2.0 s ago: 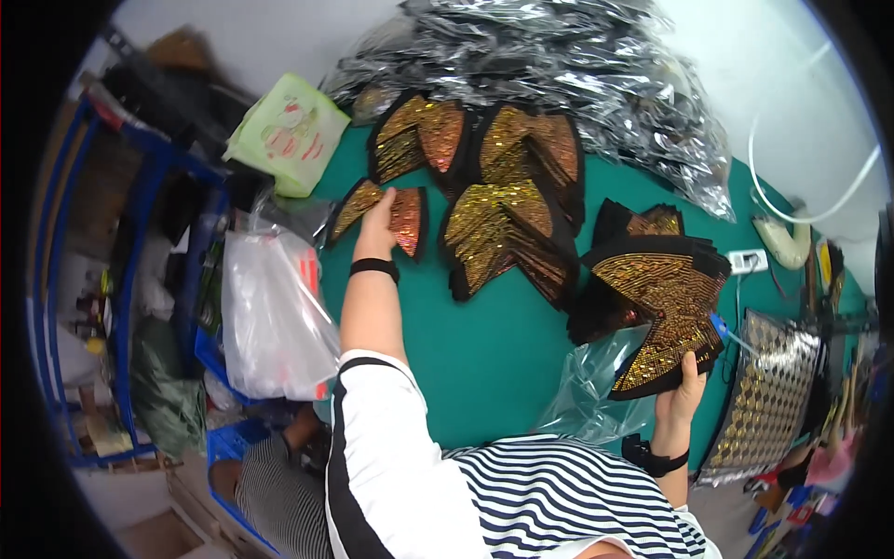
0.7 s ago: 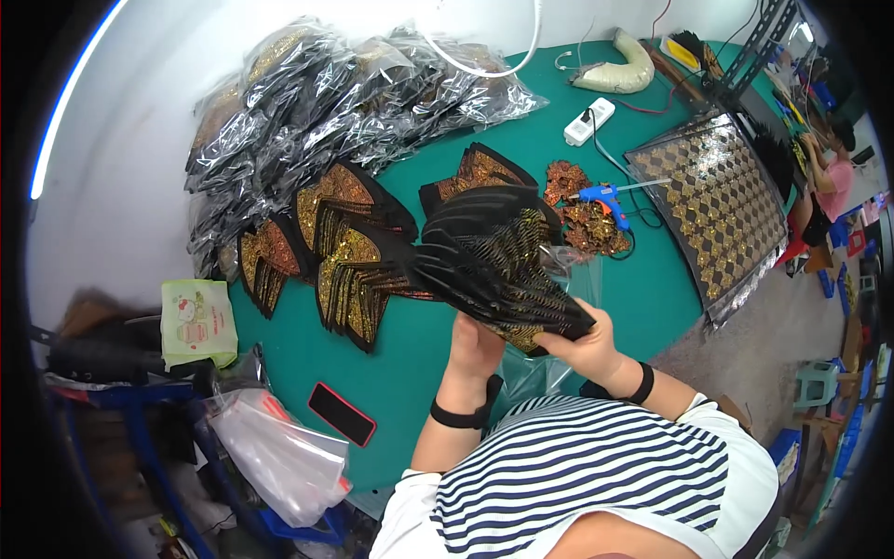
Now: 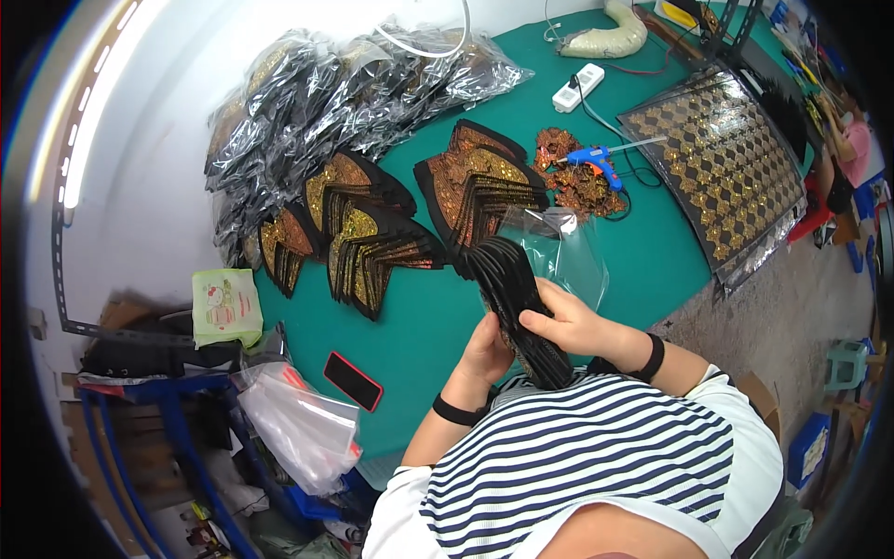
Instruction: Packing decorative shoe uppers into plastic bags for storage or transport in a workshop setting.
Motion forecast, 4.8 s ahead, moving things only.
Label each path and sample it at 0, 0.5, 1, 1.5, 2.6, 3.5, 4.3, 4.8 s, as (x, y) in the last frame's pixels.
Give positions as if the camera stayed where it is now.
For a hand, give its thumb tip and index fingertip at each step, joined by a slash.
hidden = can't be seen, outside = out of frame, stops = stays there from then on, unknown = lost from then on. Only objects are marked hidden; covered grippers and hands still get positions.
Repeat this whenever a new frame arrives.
stack of black and gold rhinestone shoe uppers: (517, 307) (553, 325) (562, 313) (557, 298) (556, 311) (655, 369) (649, 378) (665, 408)
clear plastic bag: (562, 259) (562, 259) (562, 259) (562, 259) (562, 259) (546, 279) (561, 287) (576, 292)
left hand: (490, 314)/(525, 292) (530, 316)/(560, 308) (553, 339)/(569, 302) (568, 330)/(580, 297) (557, 307)/(565, 312) (565, 309)/(567, 273) (580, 375)/(598, 358) (597, 270)/(624, 261)
right hand: (523, 316)/(512, 283) (531, 301)/(521, 232) (579, 306)/(565, 227) (582, 292)/(566, 240) (583, 295)/(544, 297) (661, 384)/(661, 354) (656, 389)/(654, 371) (667, 424)/(666, 404)

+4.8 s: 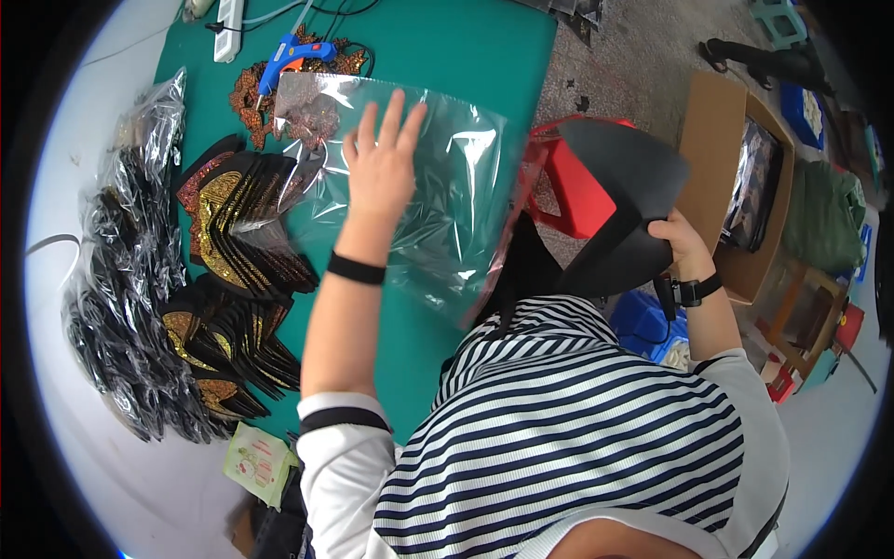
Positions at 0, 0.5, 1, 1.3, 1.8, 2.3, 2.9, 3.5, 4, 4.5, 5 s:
stack of black and gold rhinestone shoe uppers: (631, 207) (591, 194) (638, 165) (612, 168) (598, 174) (612, 167) (598, 175) (645, 133) (670, 60) (642, 1) (418, 108)
clear plastic bag: (405, 193) (405, 159) (426, 130) (434, 123) (444, 119) (441, 114) (449, 87) (482, 75) outside outside outside
left hand: (404, 147)/(418, 109) (385, 156)/(386, 122) (429, 224)/(427, 202) (482, 172)/(459, 162) (516, 135)/(494, 119) (522, 120)/(504, 104) (516, 60)/(503, 36) (493, 40)/(491, 23) (489, 28)/(497, 22) (426, 24)/outside (375, 127)/(375, 36)
right hand: (648, 229)/(630, 196) (614, 210)/(593, 176) (654, 185)/(633, 157) (633, 187)/(612, 159) (621, 183)/(596, 170) (634, 178)/(607, 165) (622, 186)/(597, 167) (681, 163)/(608, 114) (747, 91)/outside (698, 130)/outside (474, 159)/(409, 87)

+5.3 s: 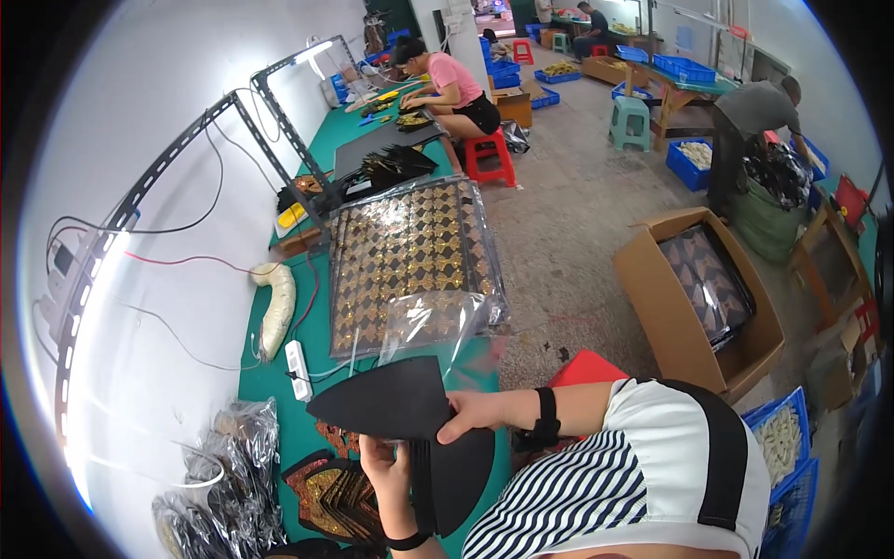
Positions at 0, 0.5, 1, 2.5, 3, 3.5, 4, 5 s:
stack of black and gold rhinestone shoe uppers: (416, 433) (416, 425) (409, 418) (500, 389) (469, 414) (457, 413) (443, 456) (516, 430)
clear plastic bag: (436, 338) (458, 339) (459, 383) (414, 362) (395, 406) (382, 406) (365, 433) (429, 464)
left hand: (409, 443)/(383, 419) (369, 438)/(342, 431) (362, 445)/(347, 439) (401, 390)/(395, 392) (373, 413)/(365, 412) (425, 444)/(422, 432) (387, 478)/(379, 475) (470, 423)/(463, 421)
right hand: (436, 438)/(419, 430) (434, 431)/(420, 430) (422, 423)/(416, 423) (519, 397)/(496, 371) (488, 418)/(468, 408) (471, 420)/(454, 411) (458, 455)/(435, 444) (525, 427)/(514, 421)

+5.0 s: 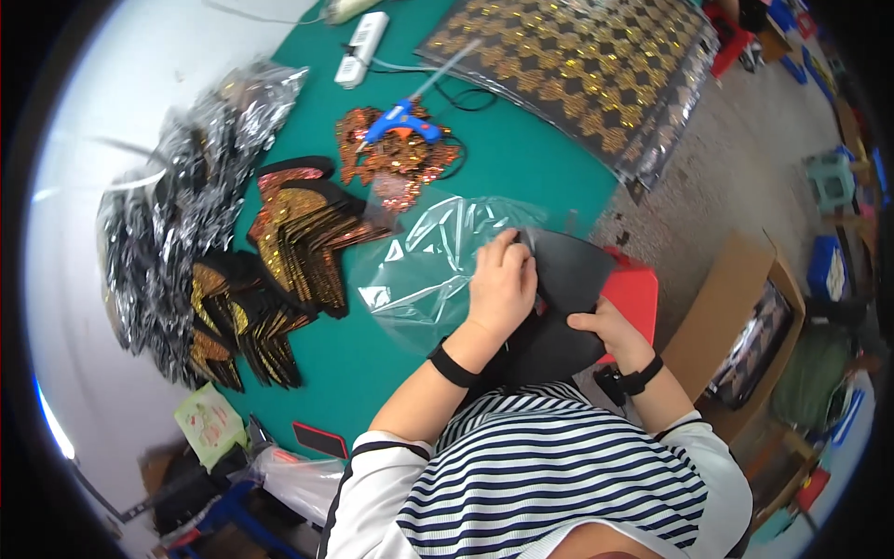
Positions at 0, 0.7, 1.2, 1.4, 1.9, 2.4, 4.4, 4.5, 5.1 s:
stack of black and gold rhinestone shoe uppers: (556, 307) (546, 311) (530, 315) (527, 311) (526, 319) (530, 283) (477, 259) (483, 254) (503, 221)
clear plastic bag: (440, 268) (491, 264) (465, 284) (464, 296) (447, 268) (452, 239) (434, 260) (435, 260) (473, 237)
left hand: (526, 261)/(523, 254) (542, 248)/(526, 199) (548, 234)/(530, 211) (510, 226)/(496, 207) (564, 220)/(556, 218) (485, 293)/(468, 278) (609, 303)/(607, 296) (613, 316)/(613, 308) (498, 337)/(508, 342)
right hand: (569, 319)/(561, 292) (540, 316)/(536, 294) (523, 320)/(522, 296) (525, 322)/(524, 296) (518, 315)/(515, 295) (545, 278)/(533, 273) (499, 286)/(493, 274) (498, 283)/(495, 271) (506, 219)/(491, 223)

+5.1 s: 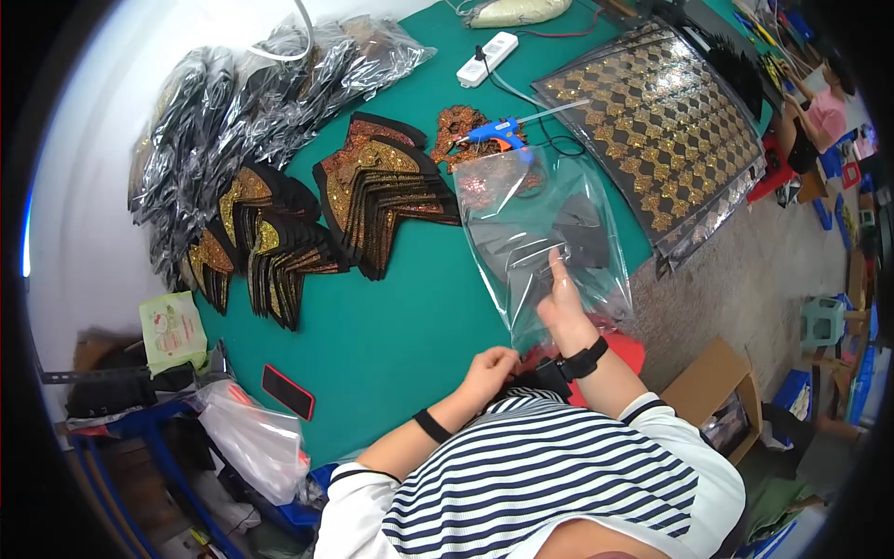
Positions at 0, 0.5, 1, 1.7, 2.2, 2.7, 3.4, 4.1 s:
stack of black and gold rhinestone shoe uppers: (552, 252) (526, 262) (522, 253) (510, 257) (499, 257) (495, 248) stops
clear plastic bag: (542, 249) (532, 284) (530, 281) (529, 278) (523, 277) (542, 278) stops
left hand: (514, 347)/(518, 356) (536, 387)/(530, 400) (496, 348)/(501, 344) (496, 311)/(487, 277) (508, 337)/(515, 303) (505, 330)/(514, 308) (281, 255)/(253, 232) (289, 278)/(266, 239)
right hand: (555, 250)/(540, 250) (529, 271)/(516, 273) (530, 254)/(518, 254) (516, 250)/(497, 262) (518, 262)/(540, 271) (596, 310)/(587, 295) (404, 316)/(402, 298) (316, 278)/(312, 256)

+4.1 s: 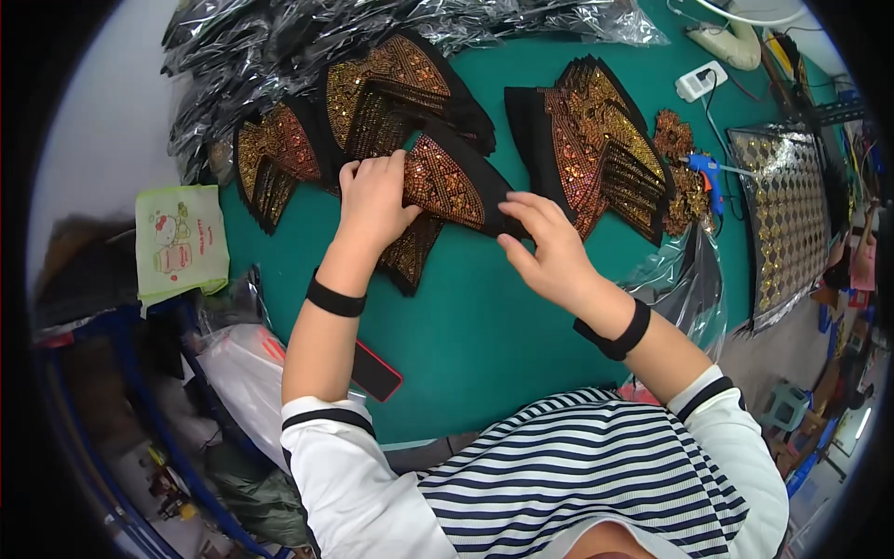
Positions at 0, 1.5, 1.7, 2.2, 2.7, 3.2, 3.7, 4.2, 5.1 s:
stack of black and gold rhinestone shoe uppers: (433, 193) (426, 205) (416, 209) (423, 218) (419, 224) (416, 240) (419, 233) (421, 255) (479, 353)
left hand: (415, 216)/(397, 150) (433, 240)/(417, 163) (444, 253)/(411, 215) (419, 236)/(443, 221) (400, 231)/(441, 209) (413, 247)/(439, 227) (415, 241)/(437, 215) (416, 277)/(449, 233) (468, 410)/(504, 344)
right hand: (503, 249)/(503, 214) (461, 246)/(468, 163) (451, 219)/(449, 156) (413, 233)/(411, 166) (431, 230)/(414, 184) (444, 252)/(415, 219) (434, 233)/(416, 201) (446, 283)/(433, 263) (574, 442)/(550, 373)

